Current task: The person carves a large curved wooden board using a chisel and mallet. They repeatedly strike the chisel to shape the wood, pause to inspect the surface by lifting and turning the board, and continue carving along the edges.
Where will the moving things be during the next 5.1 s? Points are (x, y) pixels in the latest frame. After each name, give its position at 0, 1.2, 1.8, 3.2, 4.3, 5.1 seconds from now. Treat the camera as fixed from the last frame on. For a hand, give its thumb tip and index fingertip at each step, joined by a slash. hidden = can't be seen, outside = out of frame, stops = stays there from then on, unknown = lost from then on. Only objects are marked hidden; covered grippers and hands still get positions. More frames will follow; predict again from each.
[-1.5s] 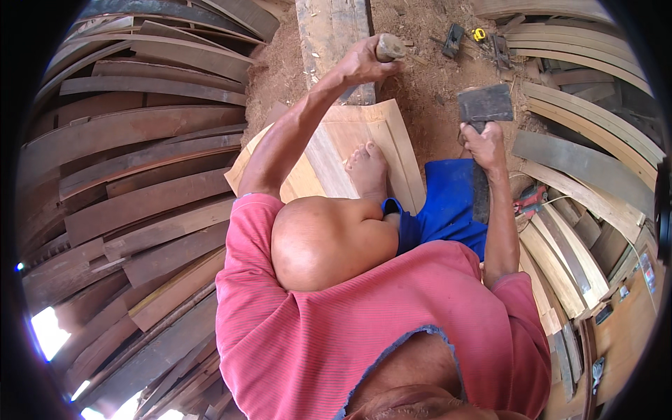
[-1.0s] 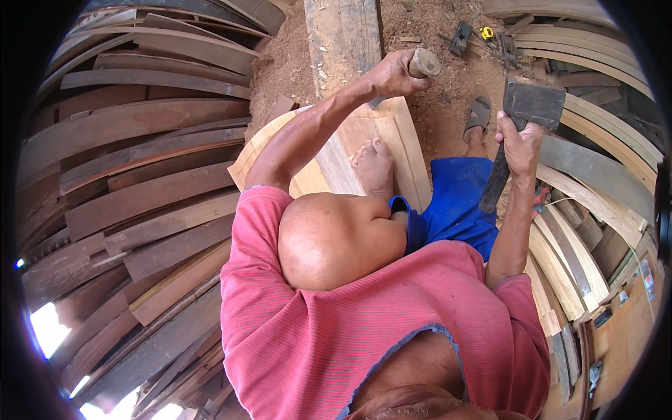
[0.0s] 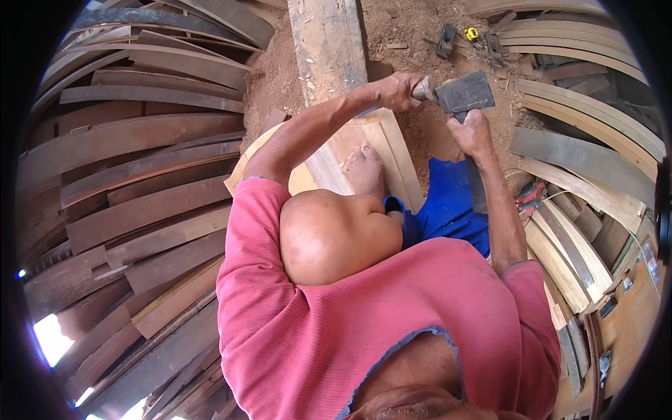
wooden-handled steel chisel: (404, 96) (388, 87) (374, 60) (400, 95) (310, 110) (306, 104)
dark block-headed mallet: (470, 126) (502, 124) (493, 130) (464, 125) (465, 147) (430, 101)
left hand: (428, 108)/(432, 93) (418, 94)/(418, 78) (412, 61)/(404, 47) (421, 108)/(425, 87) (353, 112)/(338, 92) (335, 106)/(332, 103)
right hand: (456, 115)/(458, 110) (479, 106)/(479, 110) (469, 112)/(469, 118) (450, 116)/(453, 118) (450, 141)/(452, 138) (426, 102)/(430, 93)

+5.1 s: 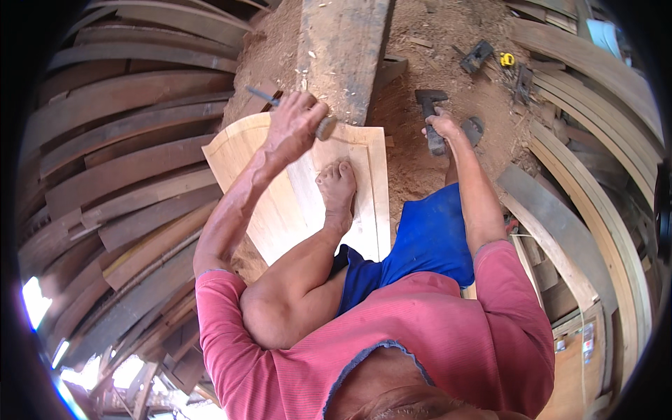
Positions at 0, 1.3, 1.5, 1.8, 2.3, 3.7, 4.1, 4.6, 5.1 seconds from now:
wooden-handled steel chisel: (292, 111) (397, 146) (383, 153) (380, 158) (387, 150) (439, 137) (425, 135) (419, 118) hidden
dark block-headed mallet: (433, 115) (423, 95) stops
left hand: (324, 119)/(321, 116) (345, 142)/(309, 142) (362, 150)/(358, 151) (374, 142)/(388, 142) (381, 133)/(392, 134) (352, 27)/outside (349, 29)/outside (345, 30)/outside (335, 39)/(311, 6)
right hand: (428, 119)/(436, 108) (419, 179)/(405, 141) (405, 174)/(390, 146) (397, 190)/(382, 153) (396, 179)/(384, 151) (433, 152)/(433, 150) (417, 140)/(421, 140) (423, 123)/(421, 118) (426, 113)/(425, 110)

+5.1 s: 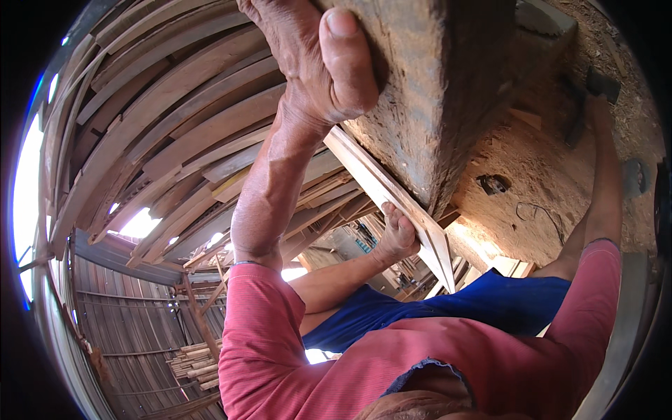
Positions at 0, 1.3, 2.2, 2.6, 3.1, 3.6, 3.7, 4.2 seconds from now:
wooden-handled steel chisel: hidden (531, 397) (202, 333) (300, 276) (403, 257) (415, 269) (421, 260) (400, 316)
dark block-headed mallet: (591, 97) outside (292, 402) outside outside outside outside outside
left hand: (347, 33)/outside outside (199, 322)/(183, 335) (306, 352)/(324, 326) (429, 323)/(447, 287) (438, 328)/(464, 316) (447, 319)/(476, 309) (423, 368)/(439, 363)
right hand: (593, 105)/(592, 98) (527, 412)/(568, 381) outside outside outside outside outside outside

